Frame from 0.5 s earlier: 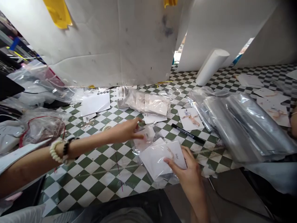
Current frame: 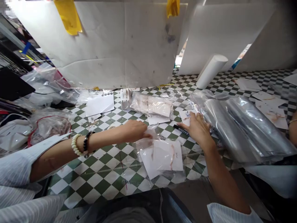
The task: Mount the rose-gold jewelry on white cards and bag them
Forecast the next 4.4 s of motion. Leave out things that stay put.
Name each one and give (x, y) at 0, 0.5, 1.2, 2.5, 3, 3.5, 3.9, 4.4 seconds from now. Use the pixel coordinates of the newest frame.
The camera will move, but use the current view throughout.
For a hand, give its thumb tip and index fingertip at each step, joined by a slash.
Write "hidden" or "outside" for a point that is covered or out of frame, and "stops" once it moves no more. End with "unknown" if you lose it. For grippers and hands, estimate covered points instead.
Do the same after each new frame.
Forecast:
white card with rose-gold bracelet: (188, 118) (198, 119) (169, 151) stops
small clear plastic bag: hidden (177, 88) (187, 70) (122, 143) (40, 125) (20, 147) outside outside
small clear plastic bag: hidden hidden hidden hidden (196, 107) (192, 83) (124, 149) (107, 137)
left hand: (150, 135)/(142, 135) (168, 91)/(167, 93) (179, 75)/(179, 78) (100, 126)/(107, 125) (26, 109)/(35, 108) (47, 139)/(48, 115) (96, 130)/(111, 121) (80, 138)/(103, 131)
right hand: (180, 121)/(190, 114) (195, 118)/(195, 117) (192, 105)/(208, 89) (157, 97)/(159, 97) (187, 92)/(190, 96) (199, 66)/(194, 69) (138, 117)/(134, 114) (118, 126)/(114, 123)

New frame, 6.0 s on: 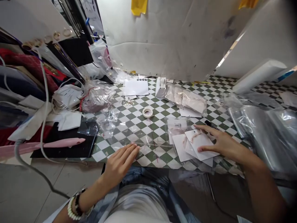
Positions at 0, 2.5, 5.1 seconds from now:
white card with rose-gold bracelet: (202, 144) (158, 158) (137, 121)
small clear plastic bag: (137, 139) (122, 133) (135, 115)
left hand: (133, 154)/(140, 149) (131, 149)/(131, 149) (149, 132)/(155, 131)
right hand: (195, 143)/(195, 125) (162, 153)/(167, 155) (145, 126)/(149, 130)

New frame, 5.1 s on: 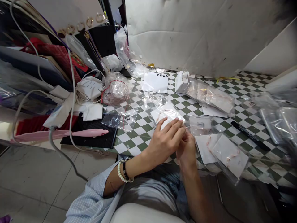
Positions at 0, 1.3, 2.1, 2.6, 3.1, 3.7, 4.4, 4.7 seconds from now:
white card with rose-gold bracelet: (167, 118) (187, 132) (193, 151) (201, 172) (171, 160) (166, 148) (164, 145) (164, 143)
small clear plastic bag: (163, 111) (196, 116) (198, 138) (201, 150) (172, 160) (166, 147) (165, 144) (165, 141)
left hand: (182, 131)/(187, 130) (168, 105)/(166, 103) unknown
right hand: (175, 124)/(175, 129) (271, 102)/(251, 100) (225, 120)/(229, 112) unknown

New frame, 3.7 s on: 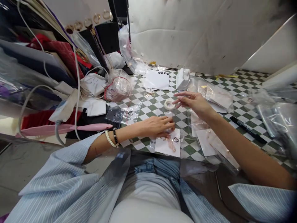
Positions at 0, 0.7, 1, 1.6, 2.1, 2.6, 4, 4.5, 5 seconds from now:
white card with rose-gold bracelet: (168, 142) (168, 137) (167, 135) (167, 136) (167, 136) (167, 135) (180, 131) stops
small clear plastic bag: (168, 141) (169, 135) (168, 133) (168, 134) (168, 135) (168, 133) (180, 128) stops
left hand: (172, 137)/(172, 132) (164, 114)/(164, 111) (154, 132)/(156, 136) (149, 140)/(152, 148) (149, 143)/(153, 149) (152, 146)/(160, 148) (177, 136)/(174, 122) (177, 138)/(185, 126) (173, 155)/(183, 138)
right hand: (176, 96)/(174, 96) (189, 116)/(180, 111) (188, 144)/(178, 143) (184, 152)/(174, 153) (186, 154)/(175, 149) (184, 163)/(170, 155) unknown

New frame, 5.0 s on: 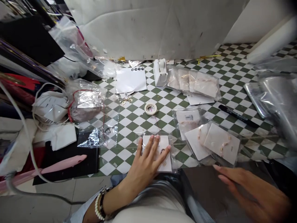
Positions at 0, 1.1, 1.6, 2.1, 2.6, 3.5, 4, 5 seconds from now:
bagged white jewelry card: (222, 144) (222, 144) (222, 144) (222, 144) (221, 143) (237, 146) (237, 146) hidden
white card with rose-gold bracelet: (160, 153) (192, 151) (205, 154) (225, 158) (175, 116) (170, 134) (170, 134) hidden
small clear plastic bag: (160, 151) (192, 150) (205, 153) (228, 156) (174, 115) (169, 133) (169, 133) hidden
large clear plastic bag with printed text: hidden hidden hidden hidden hidden hidden (296, 112) (163, 181)
left hand: (163, 167)/(169, 147) (175, 146)/(171, 145) (190, 158)/(188, 161) (208, 160)/(208, 165) (167, 118)/(160, 120) (126, 134)/(126, 133) (193, 153)/(156, 109) (82, 222)/(97, 201)
right hand: (219, 175)/(210, 171) (193, 151)/(189, 139) (200, 158)/(194, 152) (224, 153)/(218, 151) (213, 153)/(216, 132) unknown

